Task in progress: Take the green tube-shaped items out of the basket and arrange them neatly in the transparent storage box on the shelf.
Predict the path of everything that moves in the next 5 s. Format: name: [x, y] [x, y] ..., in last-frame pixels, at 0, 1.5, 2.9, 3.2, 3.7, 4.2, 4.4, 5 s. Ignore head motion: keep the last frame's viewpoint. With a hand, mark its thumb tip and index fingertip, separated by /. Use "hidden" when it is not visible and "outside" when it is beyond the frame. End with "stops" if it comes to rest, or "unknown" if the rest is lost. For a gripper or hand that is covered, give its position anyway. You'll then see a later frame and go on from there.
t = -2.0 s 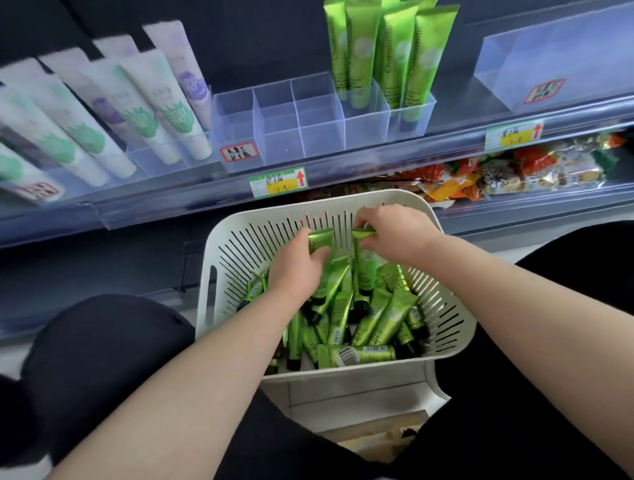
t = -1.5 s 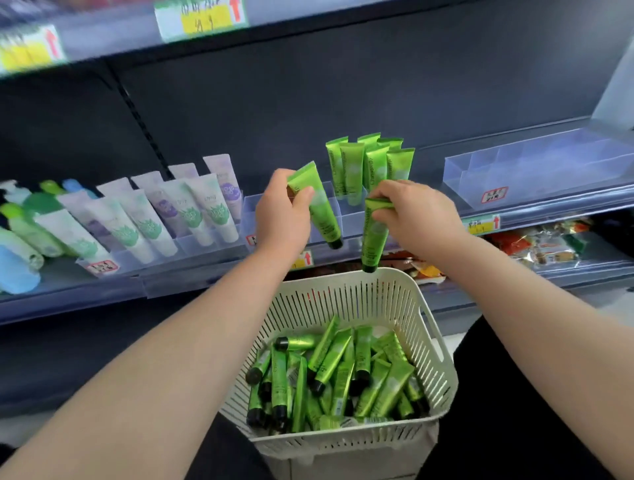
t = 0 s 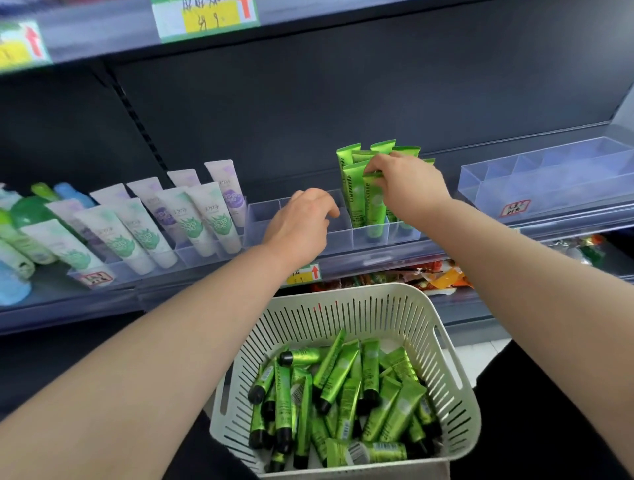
green tube with black cap: hidden hidden [335, 373] [317, 321] [307, 182] [317, 180] [317, 186] [316, 186]
green tube with black cap: hidden [393, 410] [378, 360] [372, 317] [362, 219] [360, 209] [359, 213] [334, 172]
left hand: [319, 212]/[334, 206] [324, 393]/[335, 375] [341, 357]/[328, 350] [320, 313]/[312, 303] [295, 168]/[298, 160] [311, 163]/[317, 157] [304, 166]/[317, 154] [281, 179]/[294, 160]
right hand: [384, 180]/[369, 165] [388, 388]/[377, 373] [371, 333]/[362, 323] [369, 301]/[359, 288] [370, 183]/[356, 173] [361, 166]/[350, 156] [356, 169]/[346, 162] [328, 134]/[319, 127]

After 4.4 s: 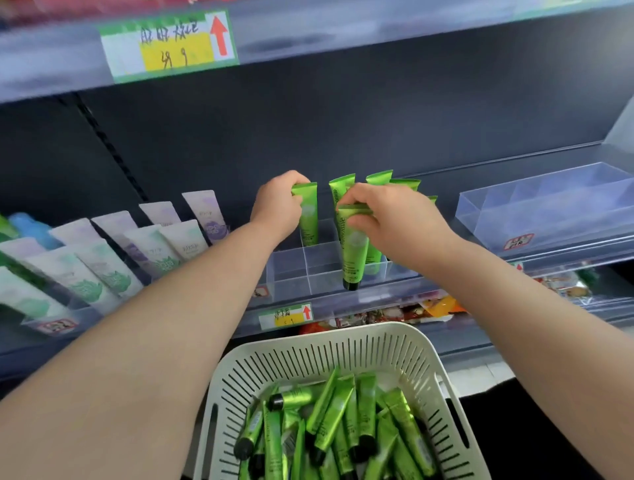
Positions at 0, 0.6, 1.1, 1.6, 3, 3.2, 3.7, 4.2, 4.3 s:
green tube with black cap: [354, 246] [321, 202] [323, 218] [325, 224] stops
green tube with black cap: hidden hidden hidden hidden outside outside outside outside [307, 477]
green tube with black cap: hidden hidden hidden [367, 477] [370, 447] [375, 433] [371, 434] stops
left hand: [294, 197]/[308, 183] [268, 217]/[282, 194] [268, 220]/[283, 203] [277, 258]/[296, 243] [296, 426]/[305, 407] [290, 426]/[299, 399] [302, 450]/[318, 413] [316, 445]/[316, 446] [315, 433]/[316, 433]
right hand: [352, 212]/[341, 202] [320, 170]/[309, 161] [330, 188]/[311, 181] [337, 248]/[311, 236] [374, 407]/[368, 398] [373, 395]/[365, 389] [361, 398]/[354, 398] [359, 396]/[352, 396] [360, 394]/[352, 392]

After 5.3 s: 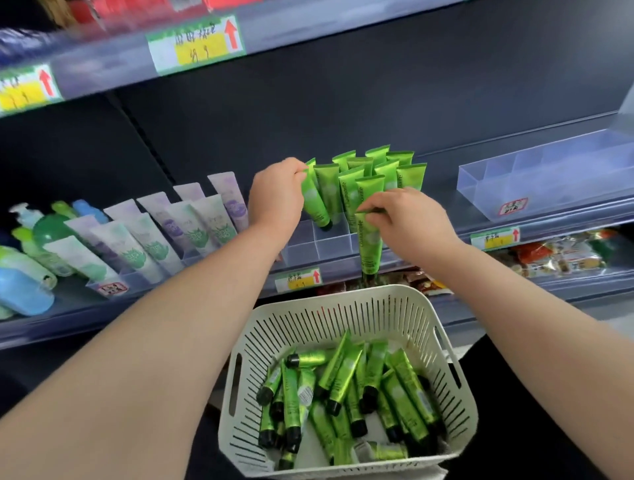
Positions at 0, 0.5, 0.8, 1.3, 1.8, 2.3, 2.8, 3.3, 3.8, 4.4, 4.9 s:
green tube with black cap: [369, 242] [363, 237] [331, 203] [326, 196] [330, 207] [335, 223] stops
green tube with black cap: hidden hidden hidden hidden hidden hidden hidden hidden hidden [373, 360] [368, 376]
left hand: [297, 170]/[305, 166] [312, 172]/[324, 161] [289, 211]/[309, 204] [282, 230]/[303, 223] [287, 238]/[309, 232] [289, 246]/[308, 242] [300, 351]/[315, 342] [305, 382]/[320, 370] [312, 380]/[326, 371] [314, 384]/[327, 375] [320, 370]/[327, 348]
right hand: [369, 208]/[358, 207] [363, 202]/[351, 201] [337, 164]/[323, 160] [325, 154]/[317, 149] [330, 173]/[322, 170] [335, 200]/[317, 189] [373, 338]/[349, 327] [388, 393]/[369, 386] [385, 383]/[375, 367] [375, 377]/[375, 350] [359, 350]/[367, 349]

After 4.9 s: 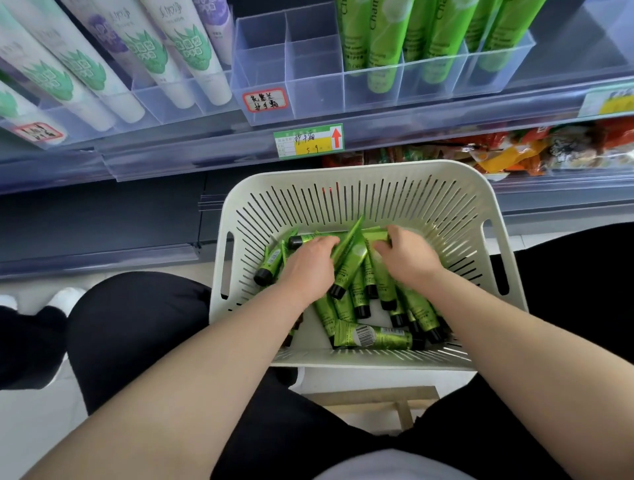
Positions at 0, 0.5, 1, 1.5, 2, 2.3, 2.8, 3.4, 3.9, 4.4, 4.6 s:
green tube with black cap: [346, 243] [362, 252] [366, 248] [325, 216] outside outside outside [300, 5] stops
green tube with black cap: [381, 267] [399, 259] [398, 254] [389, 212] [378, 78] [384, 48] [389, 44] outside outside outside [320, 10]
left hand: [327, 257]/[338, 234] [348, 250]/[348, 233] [369, 261]/[358, 252] [329, 196]/[320, 180] outside outside outside [220, 6]/outside [235, 39]/[264, 16] [251, 49]/[277, 20] [264, 83]/[290, 71]
right hand: [377, 239]/[385, 238] [402, 225]/[408, 226] [397, 220]/[401, 209] [390, 185]/[388, 170] outside outside outside outside outside outside outside

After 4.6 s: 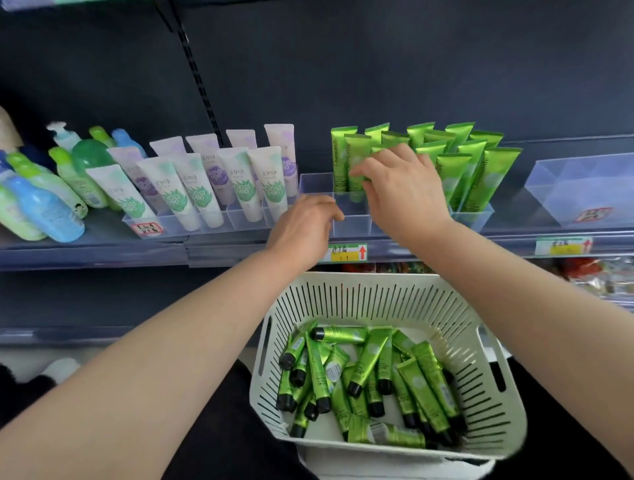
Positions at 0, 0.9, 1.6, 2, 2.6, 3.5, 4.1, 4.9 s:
green tube with black cap: [341, 335] [341, 335] [347, 335] [356, 354] [363, 405] [350, 359] [354, 183] [351, 183]
green tube with black cap: [368, 360] [368, 362] [362, 375] [388, 371] [399, 380] [401, 348] [408, 241] [393, 210]
left hand: [322, 220]/[339, 214] [331, 349]/[344, 336] [327, 346]/[334, 319] [342, 348]/[341, 343] [349, 368]/[355, 351] [355, 331]/[358, 328] [342, 138]/[354, 132] [341, 140]/[353, 129]
right hand: [377, 184]/[360, 171] [377, 357]/[378, 333] [370, 347]/[370, 335] [393, 342]/[391, 339] [398, 342]/[394, 341] [405, 323]/[397, 317] [425, 206]/[416, 193] [408, 169]/[399, 157]

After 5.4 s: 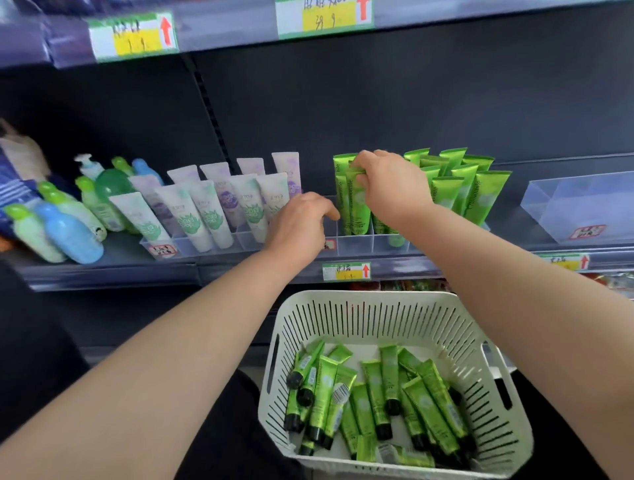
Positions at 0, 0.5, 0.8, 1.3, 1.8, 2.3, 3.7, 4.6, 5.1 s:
green tube with black cap: [323, 396] [323, 396] [323, 396] [323, 396] [323, 396] [323, 396] [352, 408] [340, 230] [330, 164]
green tube with black cap: [444, 402] [444, 402] [444, 402] [444, 402] [444, 402] [437, 407] [407, 353] [417, 272] [397, 211]
left hand: [310, 218]/[335, 213] [313, 235]/[332, 231] [329, 284]/[348, 284] [350, 371]/[368, 365] [354, 379]/[367, 374] [345, 381]/[357, 380] [342, 385]/[347, 379] [295, 190]/[306, 181] [302, 143]/[317, 137]
right hand: [369, 174]/[359, 162] [374, 196]/[355, 173] [390, 287]/[377, 273] [433, 381]/[413, 356] [434, 388]/[412, 362] [404, 384]/[402, 376] [389, 343]/[382, 336] [388, 228]/[381, 218] [372, 203]/[364, 196]

